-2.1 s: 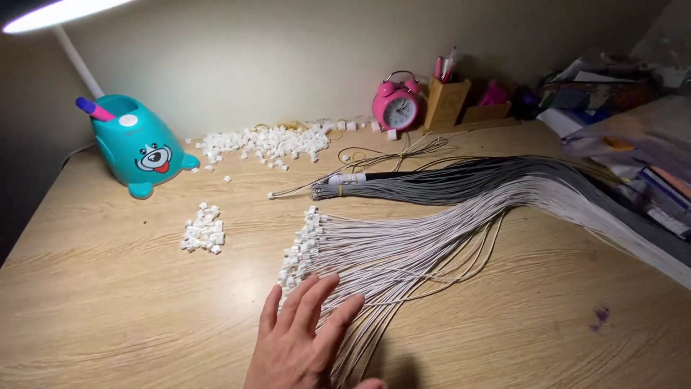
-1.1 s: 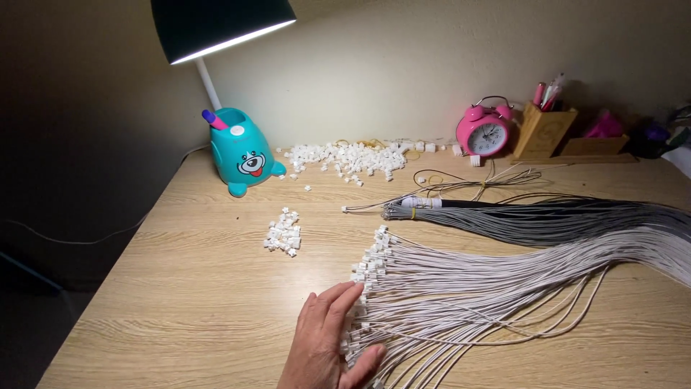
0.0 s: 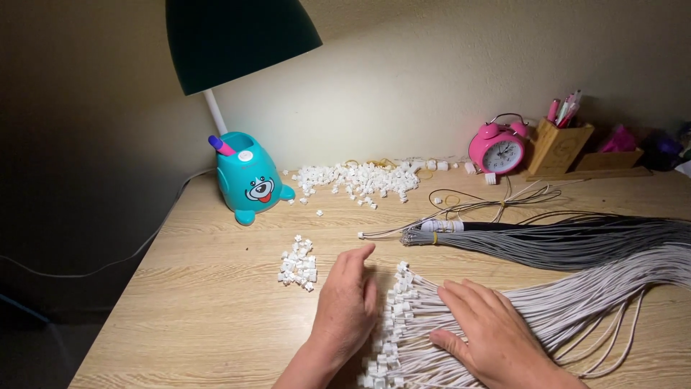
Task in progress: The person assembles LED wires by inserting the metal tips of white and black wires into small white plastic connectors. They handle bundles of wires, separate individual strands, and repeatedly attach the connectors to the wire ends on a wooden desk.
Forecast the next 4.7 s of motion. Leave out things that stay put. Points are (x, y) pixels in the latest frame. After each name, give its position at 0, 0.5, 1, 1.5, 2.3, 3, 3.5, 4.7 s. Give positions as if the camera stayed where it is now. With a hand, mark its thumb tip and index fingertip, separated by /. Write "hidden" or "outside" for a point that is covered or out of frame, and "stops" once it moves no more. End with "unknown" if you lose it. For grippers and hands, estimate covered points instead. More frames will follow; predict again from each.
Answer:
white wire bundle with connectors: (524, 313) (519, 312) (518, 311) (471, 305) stops
left hand: (368, 279)/(372, 246) (390, 291)/(390, 262) (391, 298)/(394, 286) (339, 268)/(343, 258) (360, 283)/(361, 272) (350, 266)/(353, 246) (367, 231)/(372, 229) (371, 230)/(375, 234)
right hand: (431, 335)/(440, 287) (423, 349)/(419, 296) (462, 330)/(453, 277) (452, 365)/(438, 287) (409, 291)/(409, 287) (393, 233)/(394, 227) (412, 239)/(407, 239) (413, 222)/(418, 231)

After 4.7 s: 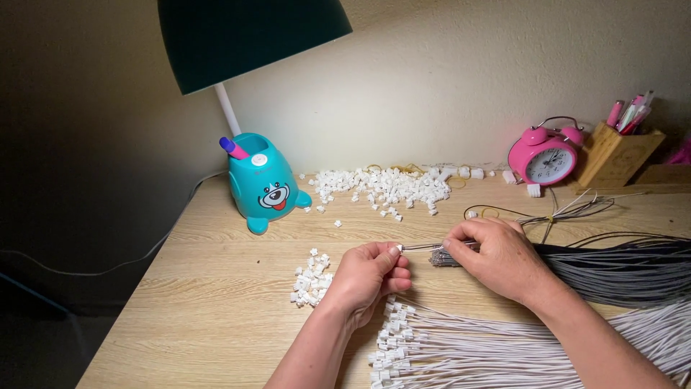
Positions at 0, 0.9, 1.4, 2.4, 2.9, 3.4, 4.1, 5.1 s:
black wire bundle: (615, 249) (615, 249) (615, 249) (615, 249) (615, 249) (615, 249) (615, 249) outside
tied, looped wires with connector: (546, 219) (552, 219) (552, 219) (545, 222) (545, 221) (572, 208) (586, 210) (591, 206)
single white wire with connector: (423, 307) (423, 307) (421, 305) (440, 272) (439, 273) (439, 295) (434, 315) hidden
white paper wrapper: (479, 245) (479, 245) (479, 245) (479, 245) (479, 245) (479, 245) (479, 245) (504, 189)
left hand: (397, 248)/(401, 253) (389, 246)/(389, 234) (380, 286)/(396, 284) (400, 266)/(401, 263) (401, 266)/(402, 263) (400, 283)/(405, 283) (403, 290)/(410, 287) (449, 263)/(452, 245)
right hand: (446, 241)/(451, 252) (443, 244)/(444, 251) (438, 249)/(442, 261) (439, 254)/(443, 263) (438, 253)/(443, 262) (456, 197)/(457, 202) (486, 222)/(481, 212) (527, 202)/(528, 200)

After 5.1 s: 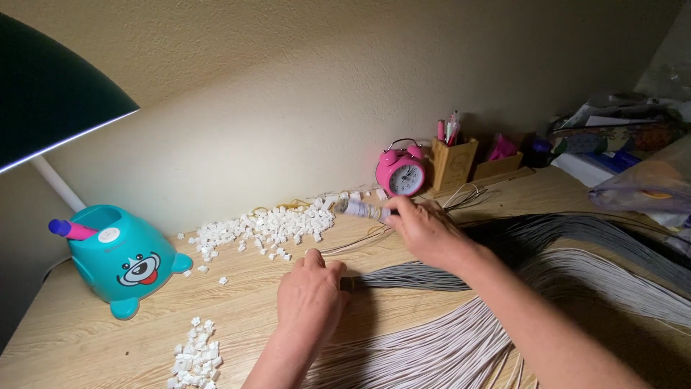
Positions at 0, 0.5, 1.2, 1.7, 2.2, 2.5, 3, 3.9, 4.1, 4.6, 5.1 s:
black wire bundle: (502, 232) (607, 112) (589, 260) (506, 348) outside outside outside outside outside outside outside
gray wire bundle: (437, 277) (472, 243) (506, 226) (444, 244) stops
white paper wrapper: (367, 211) (381, 221) (421, 250) (398, 347) outside outside (343, 351) (333, 330) (336, 328) (335, 339) (342, 359)
yellow rubber band: hidden hidden hidden (408, 343) outside outside (353, 349) (347, 334) (350, 331) (349, 338) (345, 358)
left hand: (341, 290)/(340, 271) (330, 252)/(330, 260) (323, 250)/(321, 236) outside (337, 361)/(345, 328) outside/(352, 382) (334, 362)/outside (328, 346)/(326, 350) (321, 351)/(319, 354) (280, 388)/outside (266, 331)/(256, 355)
right hand: (388, 218)/(390, 216) outside (457, 261)/(431, 259) (429, 350)/(404, 344) outside outside/(394, 382) (371, 361)/(362, 340) (360, 353)/(359, 331) (362, 349)/(361, 326) (366, 349)/(354, 324) (372, 364)/(354, 341)

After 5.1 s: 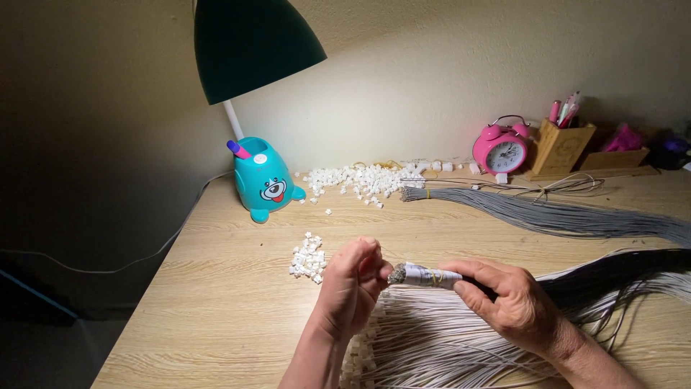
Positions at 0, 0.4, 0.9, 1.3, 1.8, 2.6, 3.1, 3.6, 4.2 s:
white paper wrapper: (432, 278) (430, 288) (438, 279) (436, 283) (435, 259) (432, 265) (431, 258) (430, 279) (434, 264)
yellow rubber band: (435, 278) (432, 288) (440, 280) (424, 279) (417, 256) hidden hidden hidden hidden
left hand: (375, 243)/(366, 257) (391, 248)/(379, 266) (413, 286)/(416, 284) (394, 246)/(400, 258) (401, 248)/(408, 255) (361, 235)/(369, 244) (373, 257)/(384, 246) (418, 268)/(416, 273) (397, 233)/(405, 261)
right hand: (457, 288)/(442, 270) (457, 297)/(442, 278) (463, 288)/(448, 273) (463, 291)/(447, 279) (457, 272)/(448, 261) (457, 282)/(450, 260) (451, 281)/(446, 256) (444, 294)/(440, 270) (452, 282)/(450, 265)

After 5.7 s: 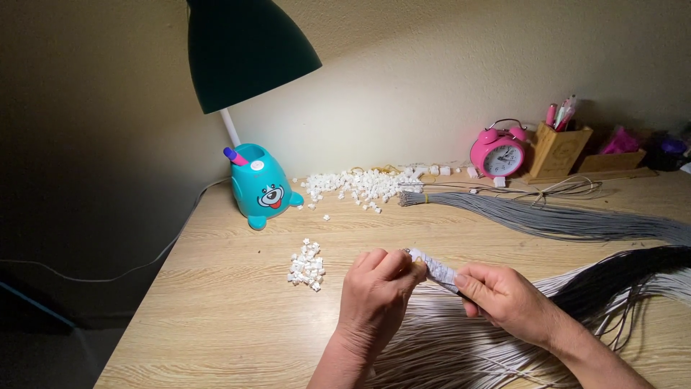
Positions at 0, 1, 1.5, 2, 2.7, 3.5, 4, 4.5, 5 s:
black wire bundle: (588, 286) (586, 278) (581, 281) (580, 283) (579, 284) stops
white paper wrapper: (437, 270) (434, 293) (431, 291) (428, 283) (431, 289) (380, 248) (383, 249) (432, 270) (531, 249)
yellow rubber band: (419, 261) hidden hidden hidden (383, 258) hidden hidden hidden hidden
left hand: (423, 263)/(420, 269) (424, 281)/(418, 301) (421, 290)/(422, 282) (420, 292)/(420, 279) (404, 271)/(408, 264) (361, 248)/(366, 234) (359, 242)/(366, 230) (406, 253)/(418, 242) (389, 207)/(390, 211)
right hand: (456, 282)/(456, 299) (456, 291)/(447, 283) (441, 311)/(438, 278) (444, 300)/(440, 278) (452, 303)/(438, 275) (454, 330)/(437, 306) (445, 340)/(431, 294) (448, 264)/(442, 260) (557, 246)/(548, 240)

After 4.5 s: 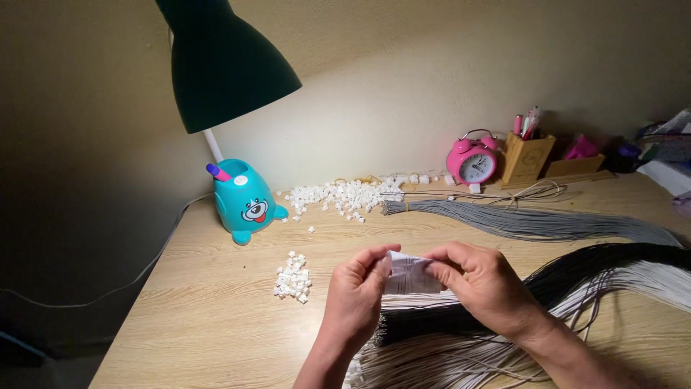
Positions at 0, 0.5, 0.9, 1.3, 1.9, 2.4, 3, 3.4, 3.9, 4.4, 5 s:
black wire bundle: (551, 281) (551, 281) (551, 281) (551, 281) (551, 281) (528, 286) (536, 277) (548, 272) (566, 271) (601, 262) (586, 263)
white wire bundle with connectors: (459, 354) (459, 354) (459, 354) (459, 354) (459, 354) (459, 354) (459, 354) (459, 354) (469, 330) stops
white paper wrapper: (412, 274) (504, 251) (687, 203) hidden hidden hidden hidden hidden hidden outside outside
left hand: (387, 259)/(398, 248) (370, 215)/(371, 220) (387, 167)/(388, 172) (387, 158)/(385, 161) (337, 195)/(342, 189) (355, 303)/(363, 284) (365, 317)/(366, 301) (360, 314)/(360, 288) (440, 339)/(419, 302) (427, 298)/(429, 300) (442, 307)/(409, 255)
right hand: (427, 268)/(421, 264) (526, 247)/(518, 241) outside unknown

